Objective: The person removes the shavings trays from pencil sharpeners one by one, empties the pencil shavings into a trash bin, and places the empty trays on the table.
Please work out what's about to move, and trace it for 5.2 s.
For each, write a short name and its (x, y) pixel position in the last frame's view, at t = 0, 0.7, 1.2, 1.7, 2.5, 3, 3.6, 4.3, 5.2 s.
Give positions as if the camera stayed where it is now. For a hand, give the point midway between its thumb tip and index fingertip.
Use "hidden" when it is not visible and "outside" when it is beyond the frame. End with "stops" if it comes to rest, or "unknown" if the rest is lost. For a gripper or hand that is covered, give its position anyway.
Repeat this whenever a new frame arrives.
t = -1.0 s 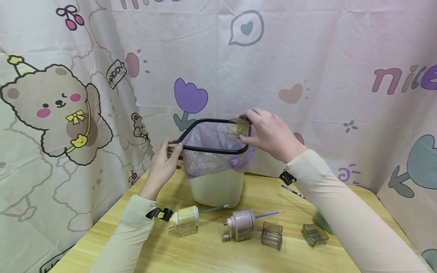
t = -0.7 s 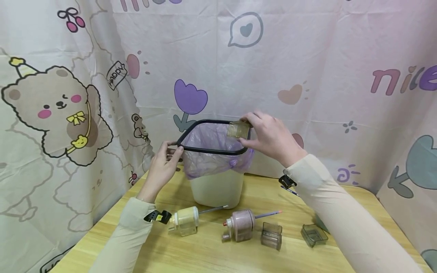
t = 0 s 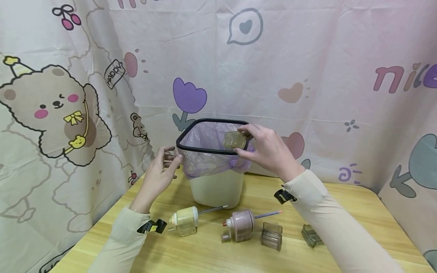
yellowish transparent shavings tray: (236, 140) (238, 140) (239, 144) (241, 154) (232, 173) (228, 187) (219, 207) (214, 218) (211, 223)
left hand: (173, 152) (177, 159) (178, 162) (181, 168) (186, 179) (186, 185) (189, 190) (189, 195) (190, 198)
right hand: (234, 140) (239, 142) (241, 147) (244, 156) (234, 178) (229, 192) (218, 210) (213, 222) (210, 228)

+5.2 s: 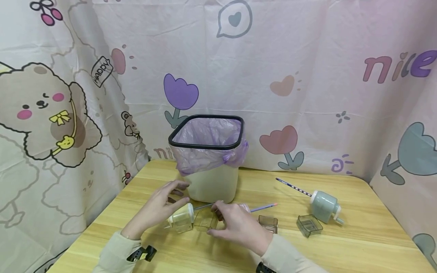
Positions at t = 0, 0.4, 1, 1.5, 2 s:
yellowish transparent shavings tray: (206, 219) (203, 223) (201, 226) (199, 229) (198, 231)
right hand: (205, 225) (201, 226) (200, 229) (199, 233) (201, 237)

